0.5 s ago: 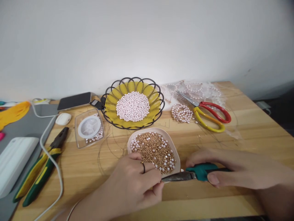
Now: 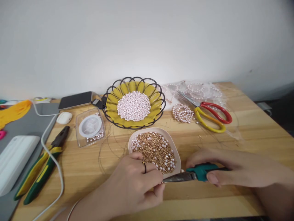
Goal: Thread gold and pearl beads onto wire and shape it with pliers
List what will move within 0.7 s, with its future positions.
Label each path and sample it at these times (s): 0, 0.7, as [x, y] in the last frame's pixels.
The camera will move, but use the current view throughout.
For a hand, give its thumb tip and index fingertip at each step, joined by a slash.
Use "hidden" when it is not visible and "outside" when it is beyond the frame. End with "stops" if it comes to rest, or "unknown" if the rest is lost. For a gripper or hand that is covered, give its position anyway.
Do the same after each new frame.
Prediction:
left hand: [155, 175]/[151, 189] [164, 178]/[149, 171]
right hand: [202, 177]/[186, 169] [207, 171]/[188, 163]

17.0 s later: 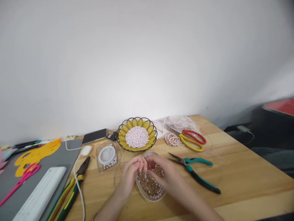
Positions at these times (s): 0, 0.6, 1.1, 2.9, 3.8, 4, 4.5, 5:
pearl and gold beaded wire: [146, 165] [158, 176] [173, 133] hidden hidden hidden hidden hidden
white plastic wire spool: [107, 155] [107, 155] [107, 155] [107, 155] [107, 155] [107, 155] [108, 151] [141, 157]
left hand: [141, 161]/[138, 172] [140, 161]/[138, 177] [147, 164]/[148, 182] unknown
right hand: [150, 171]/[145, 169] [154, 180]/[152, 178] [172, 130]/[170, 128] [175, 129]/[175, 126] [173, 132]/[173, 130] [172, 133]/[172, 131] [171, 133]/[173, 137] [148, 155]/[147, 151]

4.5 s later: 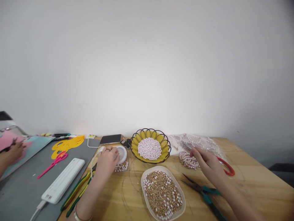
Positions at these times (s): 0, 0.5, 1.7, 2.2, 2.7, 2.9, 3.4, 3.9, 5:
white plastic wire spool: [120, 154] [154, 165] [157, 168] [156, 169] [159, 176] [159, 177] [156, 172] [162, 181] [154, 178]
left hand: [120, 153]/[118, 149] [148, 168]/[148, 166] [160, 182]/[163, 170] [157, 181]/[157, 163] [158, 179]/[161, 168] [157, 173]/[162, 170] [155, 168]/[160, 169] [159, 178]/[160, 169] [156, 174]/[160, 173]
right hand: [187, 151]/[189, 156] [159, 166]/[158, 162] [167, 167]/[168, 172] [166, 164]/[167, 170] [168, 158]/[170, 166] [168, 158]/[170, 165] [164, 168]/[163, 167] [174, 157]/[173, 157] [201, 142]/[203, 143]

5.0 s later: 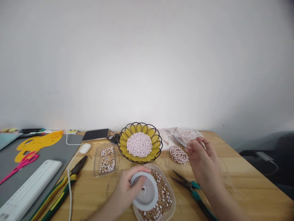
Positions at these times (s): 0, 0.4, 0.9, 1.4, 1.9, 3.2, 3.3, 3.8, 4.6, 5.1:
white plastic wire spool: [144, 190] [142, 188] [146, 194] [147, 192] [144, 187] [142, 170] [141, 168] [141, 170] [140, 166] [139, 168]
red and yellow scissors: [193, 150] [193, 150] [193, 150] [193, 150] [193, 150] [195, 154] [194, 154] [203, 150] [175, 173] [168, 178]
left hand: [145, 177]/[150, 173] [143, 173]/[148, 171] [147, 182]/[155, 179] [144, 180]/[153, 172] [142, 176]/[150, 168] [130, 171]/[139, 158] [129, 172]/[139, 157] [129, 168]/[138, 156] [133, 176]/[138, 151] [135, 176]/[138, 154]
right hand: [194, 139]/[196, 140] [172, 152]/[165, 151] [155, 172]/[154, 178] [159, 167]/[159, 173] [157, 178]/[157, 186] [191, 146]/[191, 143] [190, 150]/[191, 147] [204, 147]/[205, 145] [174, 175]/[169, 164] [168, 177]/[161, 165]

